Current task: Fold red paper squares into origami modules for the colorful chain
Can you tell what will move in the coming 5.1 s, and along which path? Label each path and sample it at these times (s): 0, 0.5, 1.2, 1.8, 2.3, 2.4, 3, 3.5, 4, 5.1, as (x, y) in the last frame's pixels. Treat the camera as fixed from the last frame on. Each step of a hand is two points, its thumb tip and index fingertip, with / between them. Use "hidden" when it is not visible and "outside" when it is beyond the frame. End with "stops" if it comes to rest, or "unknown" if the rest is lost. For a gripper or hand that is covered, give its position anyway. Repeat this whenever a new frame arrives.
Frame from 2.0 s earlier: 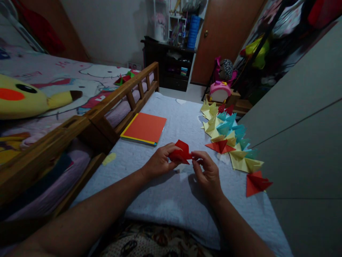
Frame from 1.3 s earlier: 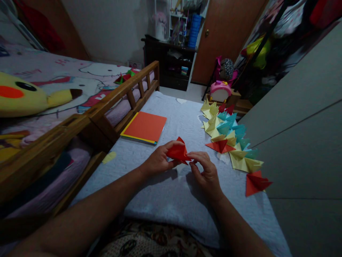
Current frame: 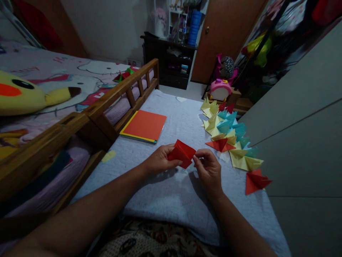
left hand: (183, 163)/(186, 159) (184, 164)/(186, 160) (184, 160)/(186, 157) (182, 161)/(184, 161) (183, 161)/(186, 162) (183, 161)/(186, 160) (184, 161)/(186, 157) (185, 163)/(186, 163) (183, 167)/(184, 168) (184, 160)/(183, 158)
right hand: (195, 157)/(196, 156) (193, 162)/(190, 152) (189, 167)/(185, 151) (194, 166)/(189, 155) (193, 154)/(189, 154) (194, 154)/(190, 155) (194, 156)/(190, 154) (191, 158)/(187, 154) (187, 167)/(186, 159) (191, 161)/(190, 161)

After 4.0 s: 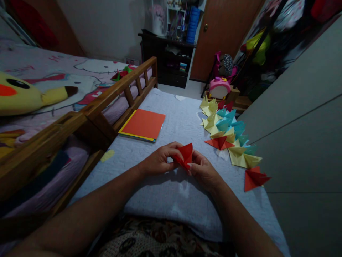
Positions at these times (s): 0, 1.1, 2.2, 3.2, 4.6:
partly folded red origami paper: (185, 155) (181, 150) (181, 150) (180, 152) (178, 153)
left hand: (182, 165)/(183, 166) (183, 159)/(182, 157) (183, 159)/(183, 158) (182, 163)/(184, 151) (183, 161)/(182, 160)
right hand: (186, 165)/(185, 157) (190, 160)/(189, 159) (190, 158)/(188, 156) (189, 162)/(185, 162) (188, 162)/(183, 161)

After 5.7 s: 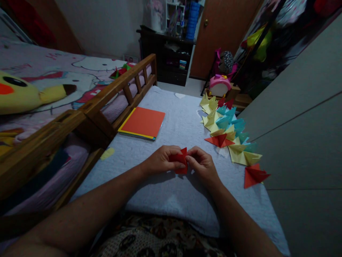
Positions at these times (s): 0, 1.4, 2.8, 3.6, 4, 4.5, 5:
partly folded red origami paper: (181, 161) (180, 154) (177, 155) (184, 157) (182, 145) stops
left hand: (185, 167)/(184, 167) (183, 153)/(181, 153) (177, 143)/(173, 148) (185, 161)/(190, 148) (182, 145)/(182, 143) (187, 154)/(186, 144) (183, 154)/(180, 137)
right hand: (186, 157)/(187, 158) (187, 158)/(188, 160) (190, 154)/(191, 161) (189, 155)/(186, 148) (193, 149)/(188, 149) (192, 152)/(197, 140) (193, 152)/(194, 142)

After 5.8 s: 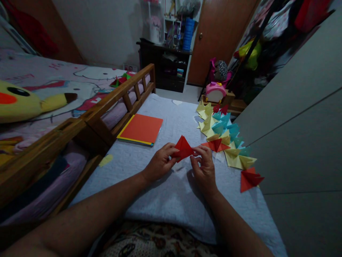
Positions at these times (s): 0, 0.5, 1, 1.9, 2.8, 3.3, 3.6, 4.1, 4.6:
partly folded red origami paper: (183, 148) (183, 149) (183, 152) (183, 152) (180, 153) (183, 158) (183, 164) (183, 158) (183, 154)
left hand: (178, 157)/(182, 157) (177, 159)/(186, 157) (178, 161)/(186, 159) (180, 159)/(183, 159) (183, 160)/(182, 157) (188, 167)/(184, 166) (187, 170)/(181, 174) (186, 165)/(183, 168) (184, 162)/(186, 160)
right hand: (192, 156)/(192, 149) (192, 155)/(195, 155) (190, 160)/(186, 157) (188, 160)/(189, 156) (185, 161)/(185, 162) (183, 161)/(184, 158) (186, 157)/(187, 162) (187, 156)/(187, 157) (182, 161)/(180, 161)

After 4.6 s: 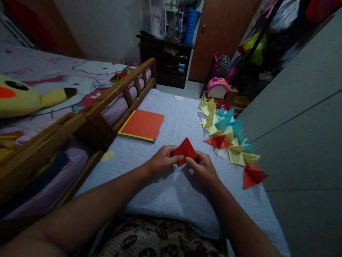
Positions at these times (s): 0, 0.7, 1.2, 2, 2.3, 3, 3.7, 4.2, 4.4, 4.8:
left hand: (187, 158)/(188, 157) (182, 157)/(178, 139) (181, 156)/(180, 144) (181, 155)/(180, 146) (182, 155)/(179, 146) (184, 154)/(185, 154) (181, 155)/(185, 153) (183, 157)/(183, 155) (182, 156)/(181, 152) (182, 158)/(184, 152)
right hand: (184, 158)/(182, 157) (191, 157)/(188, 149) (192, 157)/(190, 146) (192, 157)/(188, 157) (192, 156)/(188, 157) (194, 154)/(193, 153) (193, 156)/(188, 149) (189, 160)/(183, 154) stops

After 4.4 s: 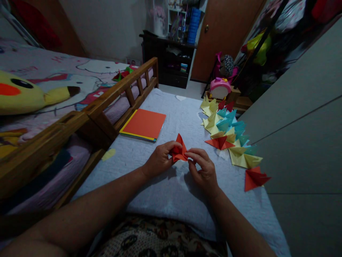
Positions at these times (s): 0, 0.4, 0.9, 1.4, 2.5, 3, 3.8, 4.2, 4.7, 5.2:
partly folded red origami paper: (180, 150) (181, 152) (182, 149) (182, 150) (181, 151) (182, 151) (183, 153) (182, 154) (185, 157) (184, 163)
left hand: (184, 156)/(182, 152) (183, 159)/(185, 153) (186, 158)/(184, 157) (186, 158)/(181, 158) (182, 157)/(181, 156) (183, 158)/(185, 159) (182, 160)/(184, 162) (183, 161)/(183, 165) (186, 166)/(182, 168) (185, 170)/(185, 166)
right hand: (191, 160)/(183, 155) (191, 161)/(184, 155) (192, 158)/(190, 158) (192, 157)/(188, 155) (189, 160)/(184, 157) (189, 160)/(184, 155) (188, 162)/(183, 162) (189, 167)/(181, 163) (189, 156)/(188, 161) (192, 152)/(192, 159)

